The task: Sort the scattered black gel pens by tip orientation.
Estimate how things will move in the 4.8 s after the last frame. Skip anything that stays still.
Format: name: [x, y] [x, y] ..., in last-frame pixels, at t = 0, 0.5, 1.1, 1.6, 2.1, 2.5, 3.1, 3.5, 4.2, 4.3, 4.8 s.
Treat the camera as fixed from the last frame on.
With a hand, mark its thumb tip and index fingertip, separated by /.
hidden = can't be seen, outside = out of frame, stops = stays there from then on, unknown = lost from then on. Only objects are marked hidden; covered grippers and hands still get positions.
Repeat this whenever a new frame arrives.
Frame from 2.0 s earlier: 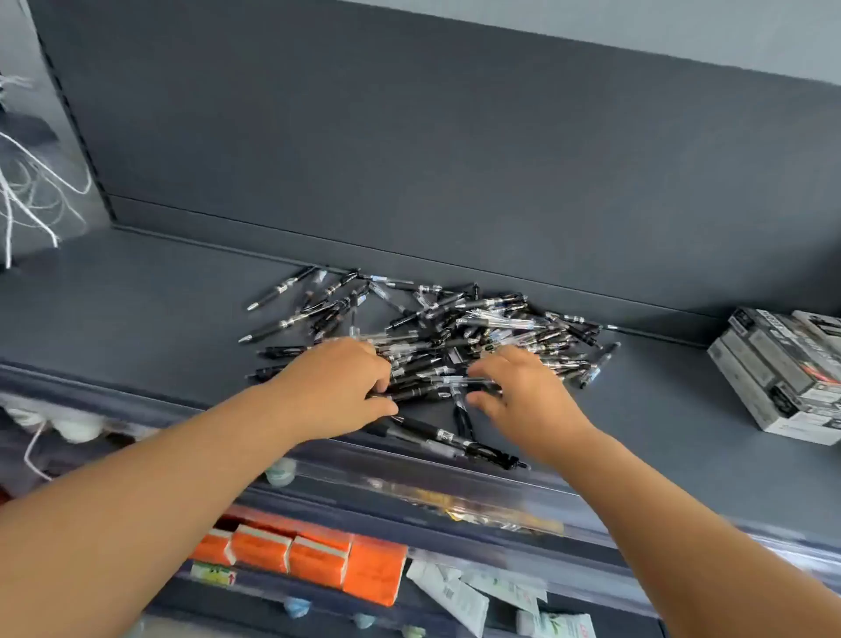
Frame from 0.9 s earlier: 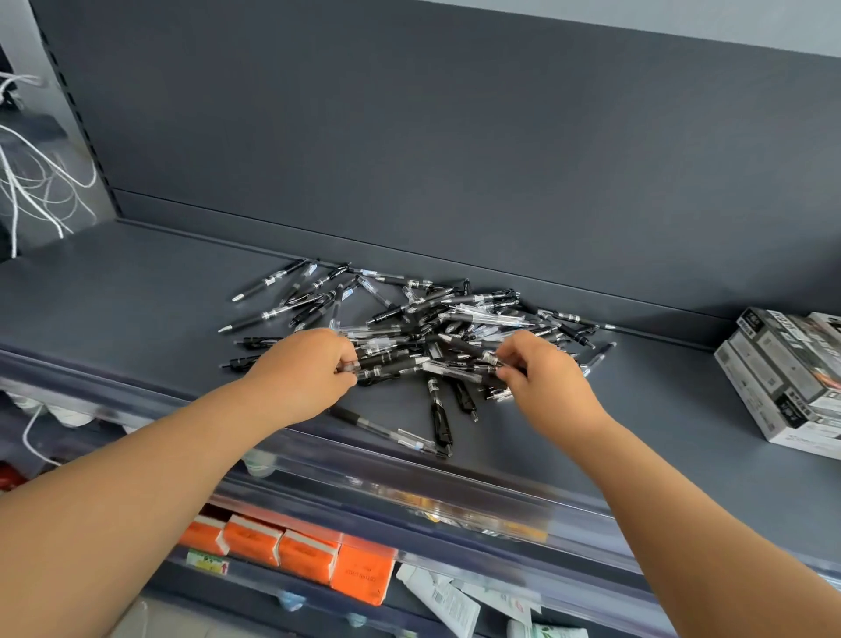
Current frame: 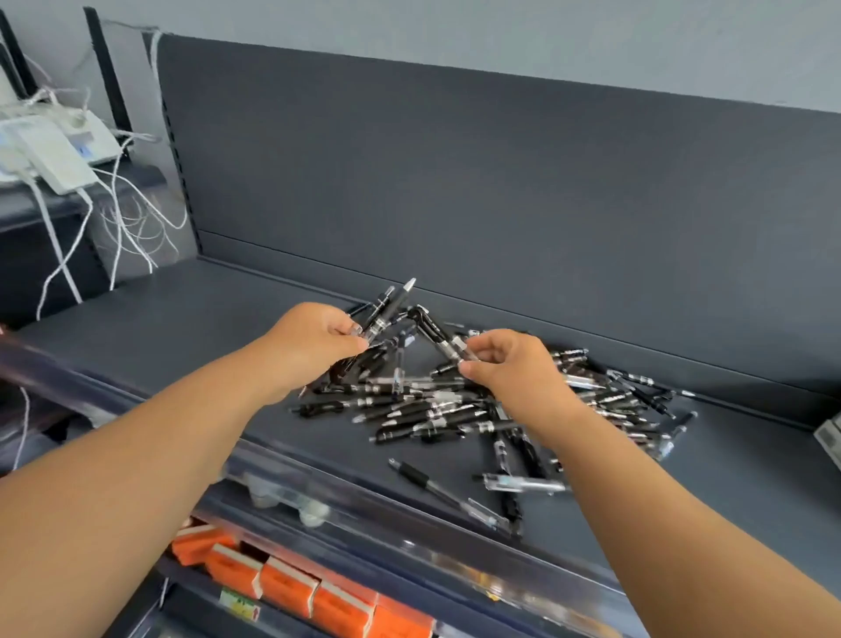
pair of black gel pens: [368, 326] [199, 273] [207, 272] [204, 278] stops
pair of black gel pens: [449, 346] [258, 286] [254, 288] stops
black gel pen: [335, 320] [335, 320] [335, 320] [335, 320] [335, 320] [332, 314] [247, 281] [231, 273] [227, 287] stops
black gel pen: hidden hidden [376, 321] [376, 321] [376, 321] [379, 313] [369, 309] [282, 274] [268, 292] stops
black gel pen: [327, 356] [327, 356] [327, 356] [327, 356] [327, 356] [327, 356] [327, 356] [327, 356] [327, 356] [327, 356] [338, 338]
left hand: [367, 339]/[364, 333] [217, 276]/[214, 276] [218, 276]/[218, 275] [225, 281]/[216, 258] [315, 308]/[317, 300] [320, 316]/[319, 319] [233, 287]/[238, 291] [217, 280]/[219, 286] [281, 295]/[287, 279] [305, 314]/[314, 300] [326, 341]/[329, 340]
right hand: [456, 365]/[459, 348] [254, 292]/[259, 285] [245, 294]/[253, 287] [251, 293]/[278, 278] [371, 315]/[382, 312] [373, 319]/[379, 322] [373, 320]/[375, 318] [287, 283]/[298, 277] [296, 299]/[320, 283] [330, 316]/[354, 298] [348, 350]/[363, 361]

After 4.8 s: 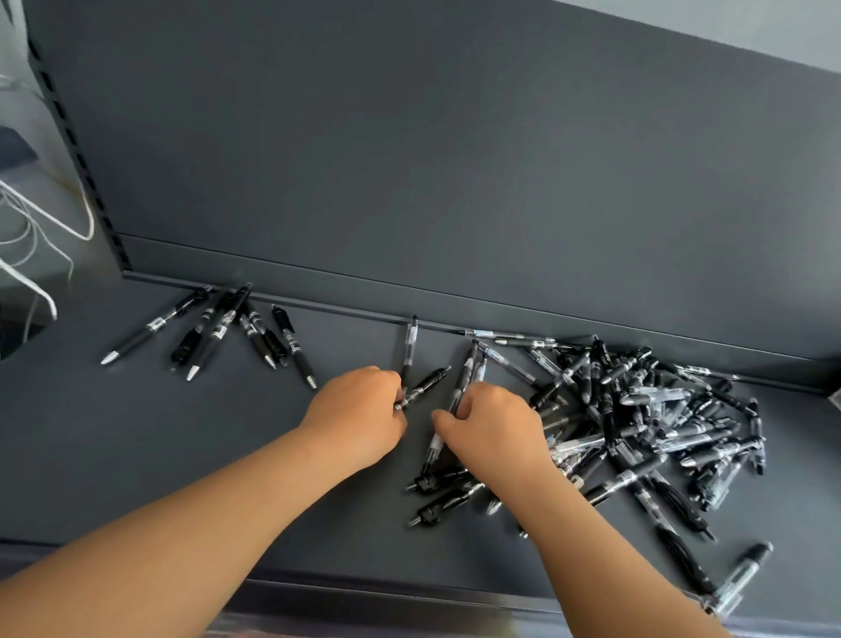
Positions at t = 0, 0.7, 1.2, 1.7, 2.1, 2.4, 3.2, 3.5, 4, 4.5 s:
black gel pen: [415, 392] [332, 344] [243, 327] [218, 310] [218, 360] [218, 360] [218, 360] [218, 360] hidden hidden
clear gel pen with black grip: [467, 381] [391, 363] [282, 329] [363, 343] [489, 363] [528, 369] [473, 362] [515, 354] outside outside
clear gel pen with black grip: [409, 353] [409, 353] [409, 353] [409, 353] [403, 352] [433, 345] [422, 339] [448, 340] outside outside
clear gel pen with black grip: hidden hidden hidden hidden [473, 401] [473, 401] [469, 404] [499, 373] outside outside
left hand: [403, 400]/[399, 394] [325, 355]/[333, 354] [246, 342]/[259, 334] [243, 341]/[231, 335] [407, 361]/[389, 373] [408, 366]/[401, 367] [400, 369]/[398, 374] [441, 350]/[440, 354] [777, 420]/[772, 424] [831, 466]/[816, 469]
right hand: [440, 410]/[463, 421] [388, 365]/[389, 373] [293, 346]/[280, 344] [372, 354]/[368, 359] [490, 371]/[488, 379] [524, 374]/[523, 384] [476, 387]/[483, 395] [497, 368]/[501, 383] [829, 439]/[835, 455] outside

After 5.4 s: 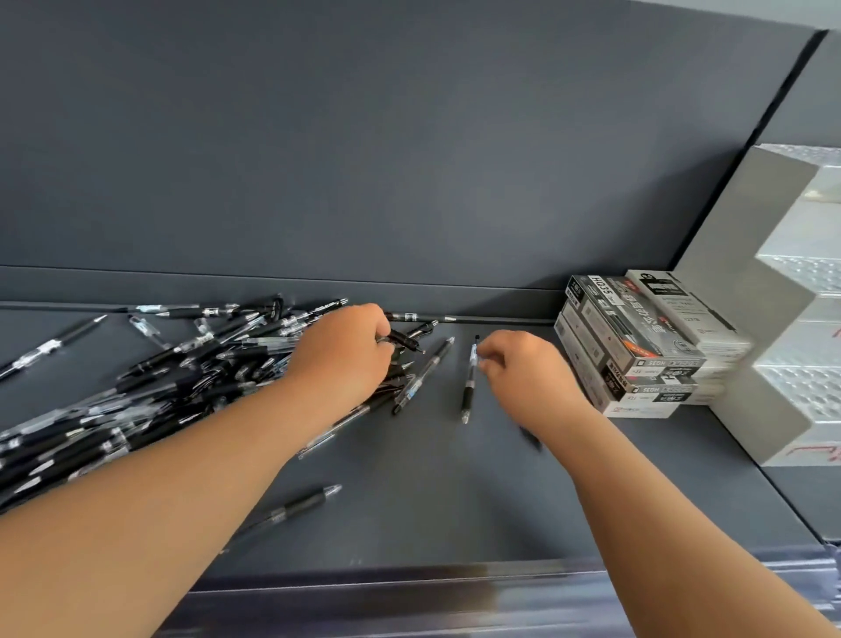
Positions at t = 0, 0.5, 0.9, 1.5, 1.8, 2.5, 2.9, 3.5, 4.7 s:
bunch of clear gel pens: [304, 343] [315, 343] [308, 343] [290, 344] [278, 346] [308, 316] [478, 360] [509, 396] [509, 396]
black gel pen: hidden hidden hidden hidden hidden [388, 470] [388, 470] [383, 468] [381, 380]
black gel pen: hidden hidden hidden hidden hidden hidden hidden [350, 416] [328, 403]
left hand: [385, 334]/[386, 330] [305, 337]/[317, 330] [299, 336]/[305, 327] [262, 341]/[272, 339] [259, 344]/[262, 341] [298, 316]/[301, 284] [310, 342]/[317, 315] [353, 425]/[346, 429] [320, 408]/[297, 418]
right hand: [489, 354]/[477, 347] [449, 378]/[418, 376] [420, 337]/[414, 336] [389, 335]/[389, 331] [378, 334]/[385, 320] [350, 335]/[345, 312] [487, 374]/[497, 384] [402, 456]/[396, 432] [398, 398]/[396, 396]

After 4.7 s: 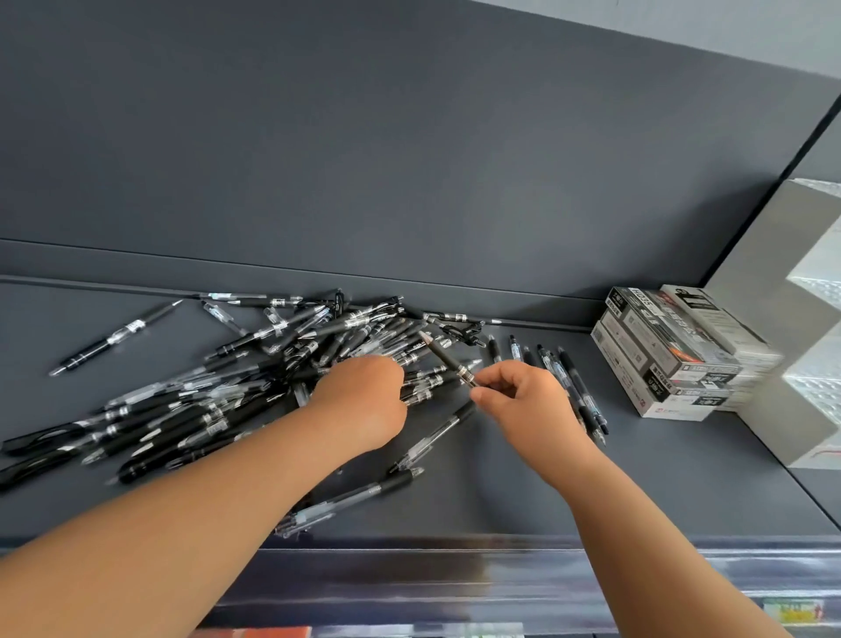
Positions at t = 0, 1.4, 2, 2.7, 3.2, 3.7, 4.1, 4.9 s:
black gel pen: [460, 370] outside outside stops
black gel pen: [418, 387] outside outside outside stops
black gel pen: [117, 337] [117, 337] [117, 337] [118, 324] [105, 330] [68, 389] [71, 417] [11, 391]
pair of black gel pens: [81, 437] [81, 437] [81, 437] [81, 437] [81, 437] [81, 437] [99, 432] [33, 414]
clear gel pen with black grip: hidden hidden hidden [136, 432] [136, 432] [136, 432] [137, 435] [96, 412]
left hand: [396, 394]/[380, 401] outside outside [103, 330]/[93, 328] [73, 347]/[84, 356] [38, 410]/[35, 409] [53, 461]/[58, 413] outside
right hand: [471, 388]/[472, 385] outside/[6, 319] outside/[22, 294] [174, 309]/[178, 293] [166, 380]/[149, 370] [140, 402]/[120, 394] [143, 425]/[126, 416] [82, 412]/[68, 413]

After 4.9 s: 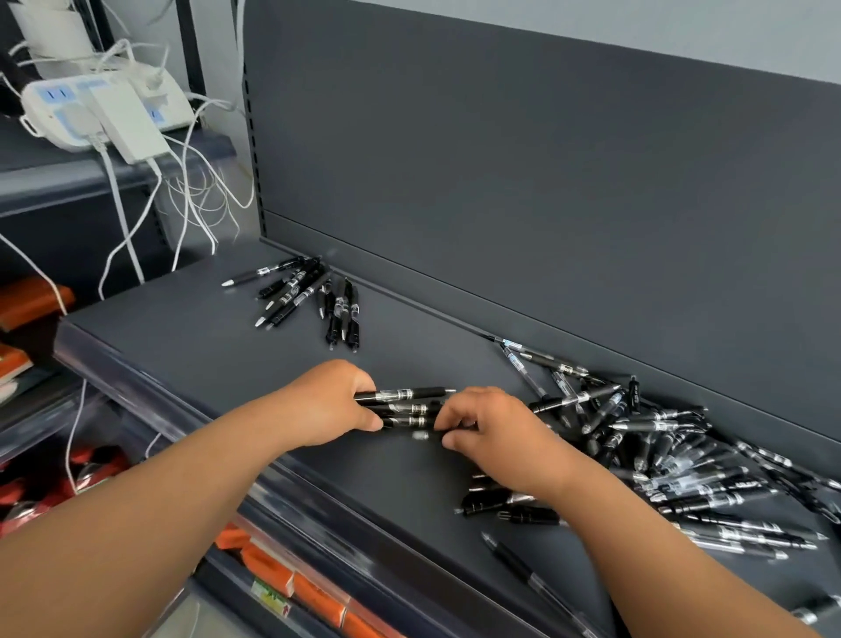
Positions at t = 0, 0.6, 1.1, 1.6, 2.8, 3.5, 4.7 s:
black gel pen: [398, 395] [303, 264] [305, 282] [305, 282] [310, 298] hidden hidden
pair of black gel pens: [401, 416] [322, 277] [319, 291] [309, 296] [312, 306] hidden hidden
clear gel pen with black grip: [444, 434] [345, 302] [312, 316] [314, 311] [560, 371] outside outside
clear gel pen with black grip: hidden hidden hidden hidden [497, 406] outside outside
left hand: [383, 420]/[368, 419] [301, 294]/[291, 294] [303, 300]/[287, 302] [291, 287]/[290, 291] [460, 388]/[464, 392] [820, 523]/[804, 520] [778, 485]/[760, 475]
right hand: [441, 433]/[432, 429] [347, 270]/[350, 270] [359, 283]/[355, 276] [297, 306]/[313, 307] [554, 404]/[561, 397] outside [819, 497]/[774, 459]

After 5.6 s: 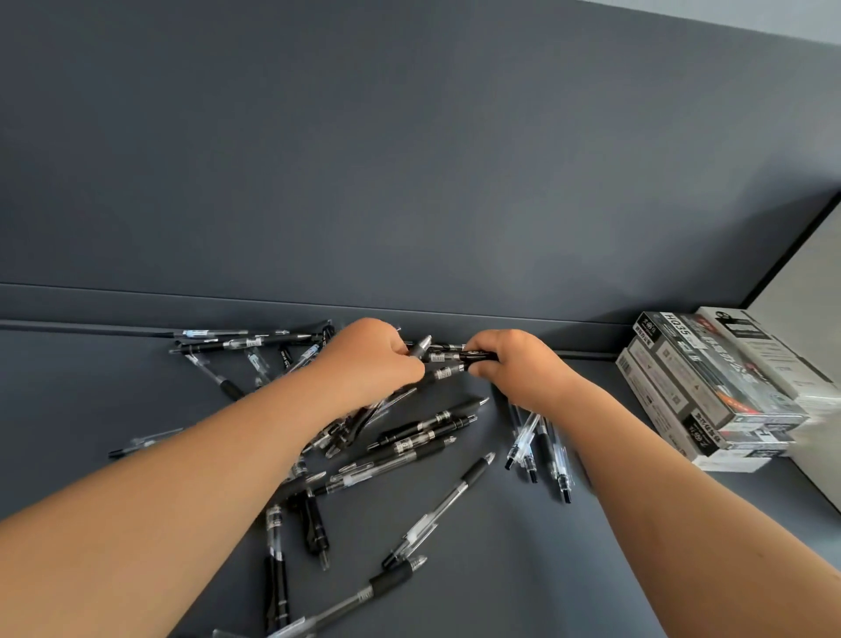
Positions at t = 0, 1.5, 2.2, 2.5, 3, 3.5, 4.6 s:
bunch of black gel pens: [384, 392] outside outside stops
pair of black gel pens: [460, 358] outside outside stops
clear gel pen with black grip: [217, 333] [217, 333] [217, 333] [217, 333] [217, 333] [239, 335] [240, 339]
black gel pen: hidden [384, 349] [384, 349] [384, 349] [410, 347] [431, 346] [334, 361]
left hand: [408, 369]/[393, 374] outside outside [7, 331]/[22, 291] [169, 333]/[185, 308] [217, 343]/[218, 324] [212, 351]/[230, 342]
right hand: [471, 364]/[463, 354] outside [1, 375]/[23, 340] [64, 365]/[69, 325] [375, 334]/[369, 317] [460, 357]/[446, 339] [370, 372]/[358, 371]

